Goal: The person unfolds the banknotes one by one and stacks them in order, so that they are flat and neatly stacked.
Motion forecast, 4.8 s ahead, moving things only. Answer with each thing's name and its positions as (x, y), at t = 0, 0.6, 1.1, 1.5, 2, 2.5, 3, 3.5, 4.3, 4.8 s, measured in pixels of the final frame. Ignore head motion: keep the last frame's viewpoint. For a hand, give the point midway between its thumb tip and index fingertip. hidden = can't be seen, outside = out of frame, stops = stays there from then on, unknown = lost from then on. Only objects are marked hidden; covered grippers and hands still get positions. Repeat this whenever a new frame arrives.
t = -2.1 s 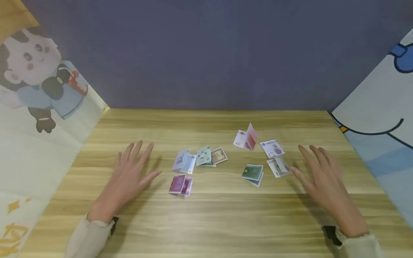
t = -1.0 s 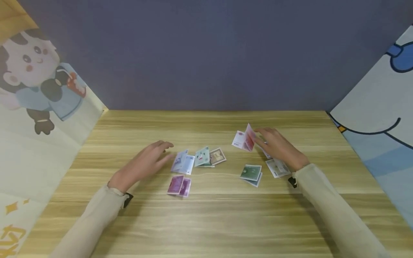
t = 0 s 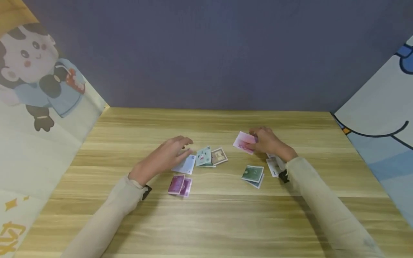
pink 100 banknote: (245, 143) (244, 143) (237, 143) (231, 154) (229, 169) (226, 179) (229, 184) (226, 198) (223, 201) (227, 204)
left hand: (194, 148) (195, 150) (202, 151) (206, 155) (216, 168) (215, 180) (219, 185) (224, 194) (220, 199) (214, 202)
right hand: (250, 139) (251, 139) (242, 138) (237, 149) (234, 163) (232, 172) (233, 166) (226, 184) (232, 191) (249, 192)

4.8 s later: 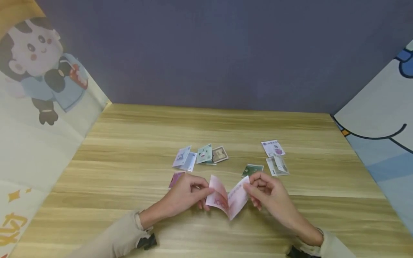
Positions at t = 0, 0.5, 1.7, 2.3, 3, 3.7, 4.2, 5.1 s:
left hand: (215, 197) (210, 202) (205, 199) (205, 199) (206, 202) (189, 167) (171, 147) (178, 154)
right hand: (250, 188) (259, 192) (253, 192) (254, 193) (251, 194) (228, 172) (204, 149) (188, 152)

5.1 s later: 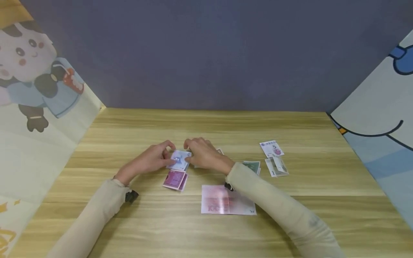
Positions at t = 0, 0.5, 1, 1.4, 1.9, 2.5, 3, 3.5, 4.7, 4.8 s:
light blue 10 banknote: (180, 160) (179, 162) (180, 162) (184, 151) (185, 143) (198, 151) (213, 164) (218, 174) (218, 189) (218, 190)
left hand: (175, 157) (176, 159) (178, 155) (180, 155) (179, 150) (191, 157) (205, 169) (211, 179) (219, 175) (222, 177)
right hand: (186, 155) (186, 159) (188, 158) (190, 145) (194, 140) (208, 149) (222, 163) (229, 171) (227, 182) (226, 183)

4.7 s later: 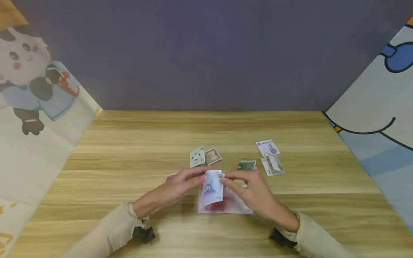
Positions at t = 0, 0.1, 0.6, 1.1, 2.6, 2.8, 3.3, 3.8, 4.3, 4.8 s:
light blue 10 banknote: (212, 188) (213, 189) (215, 190) (217, 188) (225, 195) (226, 198) stops
left hand: (215, 175) (217, 176) (214, 175) (206, 175) (208, 189) (210, 192) stops
right hand: (223, 182) (222, 182) (226, 182) (236, 180) (249, 191) (249, 194) stops

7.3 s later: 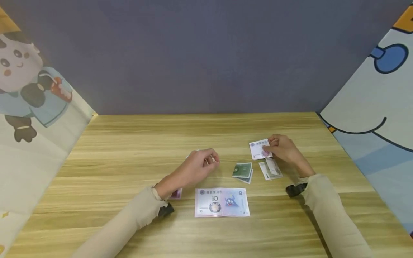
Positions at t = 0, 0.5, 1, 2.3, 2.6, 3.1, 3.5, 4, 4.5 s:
light purple 5 banknote: (261, 149) (252, 142) (235, 149) (223, 173) (223, 177) (221, 181) (219, 183) (220, 184) (222, 187)
left hand: (221, 165) (224, 151) (223, 148) (218, 173) (217, 176) (216, 181) (212, 181) (203, 182) (202, 187)
right hand: (268, 146) (259, 139) (245, 144) (227, 160) (227, 162) (225, 170) (230, 173) (241, 178) (244, 182)

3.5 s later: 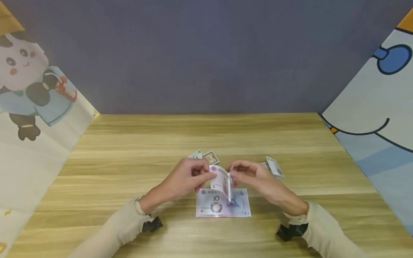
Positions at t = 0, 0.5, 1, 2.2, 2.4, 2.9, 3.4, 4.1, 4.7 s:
light purple 5 banknote: (222, 182) (224, 182) (225, 184) (224, 202) stops
left hand: (213, 180) (204, 181) (204, 187) (203, 202) (202, 201) (202, 200) (202, 200) (204, 199) (203, 197)
right hand: (232, 173) (242, 178) (246, 182) (243, 201) (243, 201) (242, 200) (241, 197) (241, 199) (239, 192)

